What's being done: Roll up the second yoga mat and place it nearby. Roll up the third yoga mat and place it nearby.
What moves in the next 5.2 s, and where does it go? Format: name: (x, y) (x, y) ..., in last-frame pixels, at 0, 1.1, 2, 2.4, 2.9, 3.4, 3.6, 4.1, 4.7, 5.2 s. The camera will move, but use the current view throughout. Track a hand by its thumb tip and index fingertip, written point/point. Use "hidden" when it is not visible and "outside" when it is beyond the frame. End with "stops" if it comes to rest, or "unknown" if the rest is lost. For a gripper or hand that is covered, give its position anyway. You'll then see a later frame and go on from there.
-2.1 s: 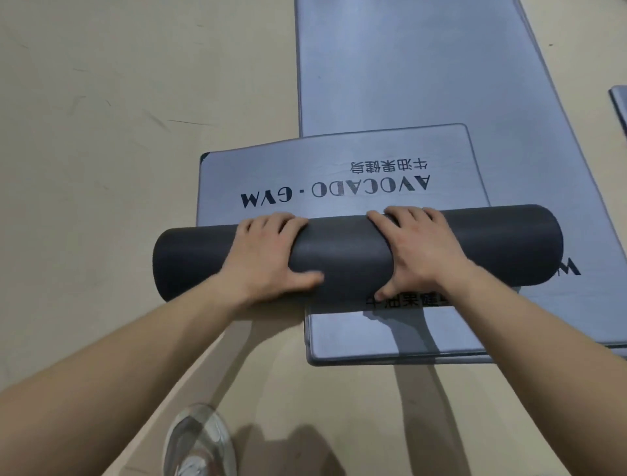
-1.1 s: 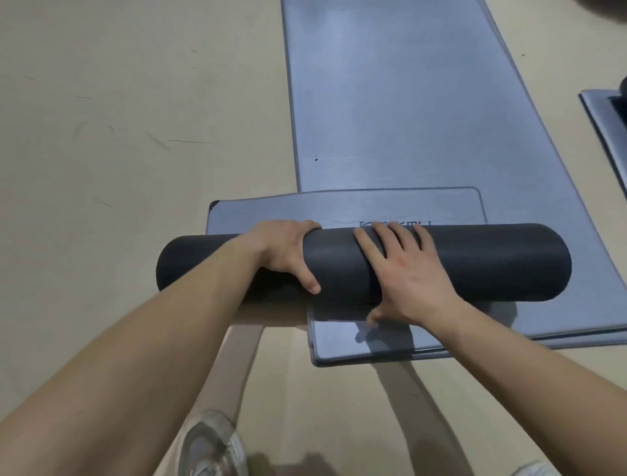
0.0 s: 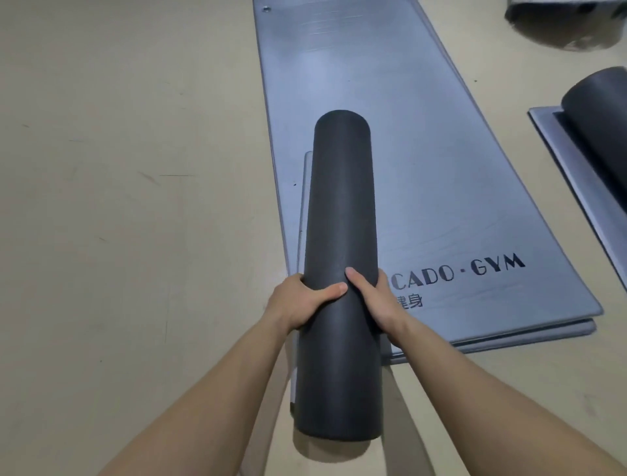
grey and black yoga mat: (340, 260) (579, 194) (585, 180) stops
grey and black yoga mat: (397, 137) (397, 137) (397, 137) (397, 137) (385, 160) (365, 158) (362, 165) (361, 202) (363, 228) (363, 280)
left hand: (348, 286)/(323, 284) outside/(581, 215) (385, 312)/(376, 281) (355, 368)/(353, 327) (345, 371)/(343, 334) (307, 303)/(299, 315) (312, 285)/(304, 296) (315, 262)/(304, 266) (332, 299)/(314, 283) (324, 312)/(292, 320)
right hand: (345, 269)/(360, 269) outside (461, 282)/(447, 263) (470, 348)/(458, 321) (479, 354)/(467, 344) (431, 339)/(439, 320) (463, 309)/(474, 311) (421, 273)/(439, 257) (407, 294)/(418, 276) (391, 316)/(424, 315)

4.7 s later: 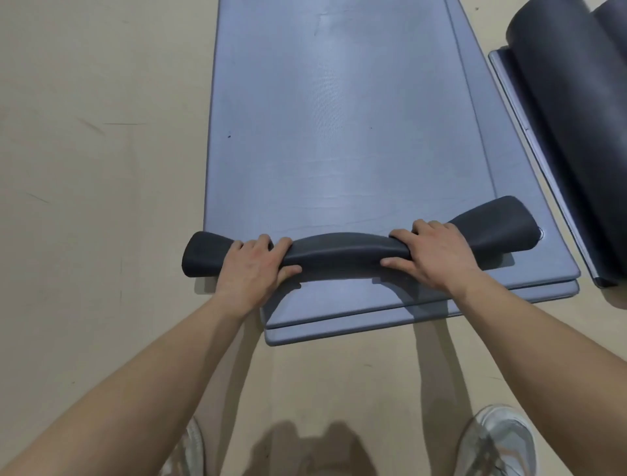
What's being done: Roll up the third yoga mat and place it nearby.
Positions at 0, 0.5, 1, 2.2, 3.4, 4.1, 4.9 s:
grey and black yoga mat: (343, 186) (341, 243) (340, 262) (345, 227) (348, 257) (348, 230) (346, 265)
left hand: (299, 265)/(281, 247) (290, 279)/(256, 287) (312, 313)/(289, 260) (305, 251)/(286, 195) (306, 286)/(300, 230) (305, 250)/(306, 189) (300, 297)/(305, 246)
right hand: (381, 258)/(396, 238) (362, 281)/(399, 279) (343, 297)/(361, 251) (369, 243)/(370, 199) (367, 287)/(361, 223) (370, 263)/(359, 192) (371, 309)/(362, 240)

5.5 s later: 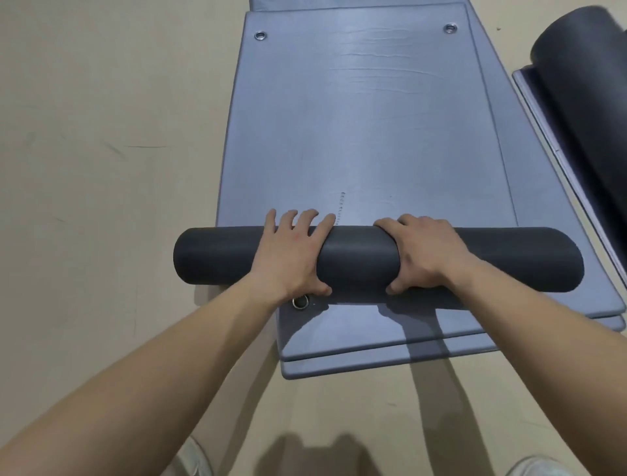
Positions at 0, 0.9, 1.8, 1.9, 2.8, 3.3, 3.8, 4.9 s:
grey and black yoga mat: (364, 260) (366, 291) (364, 235) (363, 233) (367, 263) (364, 232) (369, 296) (367, 251)
left hand: (329, 292)/(327, 218) (319, 327)/(331, 256) (326, 266)/(328, 203) (327, 267)/(327, 207) (335, 299)/(317, 222) (323, 269)/(327, 202) (328, 321)/(334, 245) (328, 290)/(330, 217)
right hand: (382, 292)/(374, 225) (388, 343)/(381, 255) (376, 275)/(378, 203) (377, 270)/(378, 208) (382, 317)/(385, 223) (383, 274)/(378, 196) (382, 344)/(385, 253) (387, 294)/(370, 215)

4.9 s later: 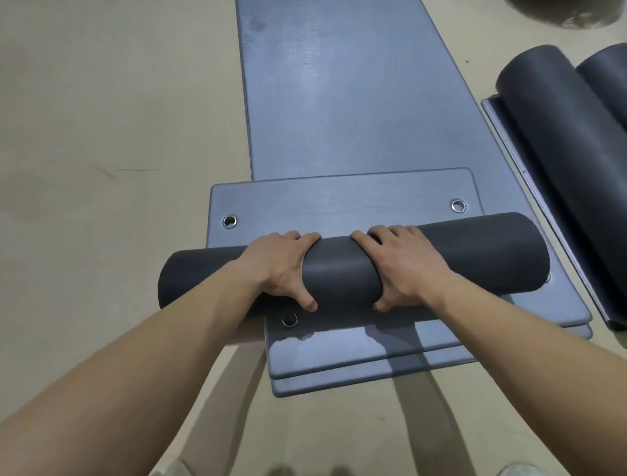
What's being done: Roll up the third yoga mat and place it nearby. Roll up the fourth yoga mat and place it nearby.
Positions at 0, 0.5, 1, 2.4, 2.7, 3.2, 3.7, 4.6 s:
grey and black yoga mat: (351, 270) (352, 299) (342, 247) (541, 212) (549, 193) (565, 171) (586, 180) (586, 180)
grey and black yoga mat: (367, 128) (367, 128) (367, 128) (367, 128) (367, 128) (367, 128) (367, 128) (349, 161)
left hand: (315, 308)/(316, 237) (315, 350)/(322, 261) (295, 285)/(288, 212) (553, 226)/(507, 242) (544, 233)/(531, 241) (574, 215)/(558, 225) (449, 291)/(435, 258) (278, 334)/(250, 296)
right hand: (371, 310)/(353, 236) (367, 338)/(353, 249) (345, 283)/(342, 210) (542, 196)/(563, 168) (534, 209)/(567, 167) (560, 194)/(591, 154) (500, 254)/(506, 235) (397, 330)/(455, 309)

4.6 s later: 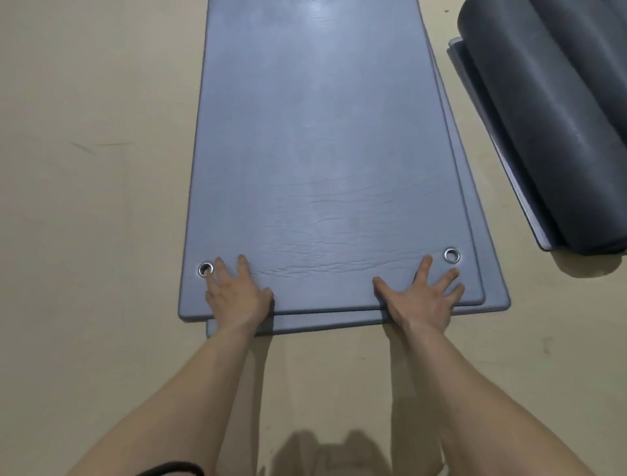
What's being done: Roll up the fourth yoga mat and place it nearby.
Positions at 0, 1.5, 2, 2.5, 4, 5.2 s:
grey and black yoga mat: (321, 118) (305, 171) (309, 155) (307, 167) (321, 219) (324, 211)
left hand: (265, 290)/(237, 258) (265, 321)/(255, 286) (261, 235)/(241, 243) (264, 221)/(249, 225) (281, 259)/(273, 201) (287, 227)/(277, 185)
right hand: (375, 279)/(430, 257) (346, 316)/(351, 289) (358, 234)/(361, 237) (323, 274)/(343, 238) (319, 242)/(333, 193) (332, 232)/(342, 189)

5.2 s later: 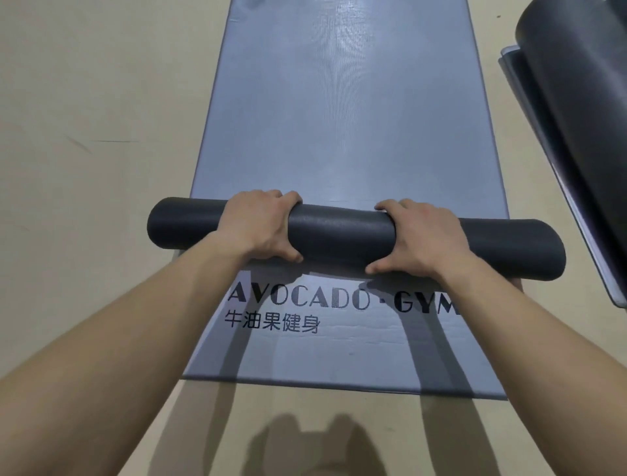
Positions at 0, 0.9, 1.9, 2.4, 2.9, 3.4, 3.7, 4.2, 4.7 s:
grey and black yoga mat: (348, 236) (351, 235) (347, 224) (347, 240) (342, 246) (339, 255) (338, 246) (333, 218) (328, 240)
left hand: (307, 258)/(298, 204) (299, 269)/(289, 201) (304, 254)/(297, 191) (296, 282)/(295, 214) (299, 288)/(290, 213) (297, 293)/(293, 230) (294, 291)/(280, 215) (296, 275)/(283, 182) (294, 278)/(287, 205)
right hand: (363, 269)/(376, 214) (374, 285)/(383, 206) (376, 274)/(377, 192) (381, 273)/(367, 216) (366, 285)/(360, 202) (371, 287)/(352, 224) (366, 286)/(360, 209) (360, 250)/(353, 177) (360, 293)/(353, 206)

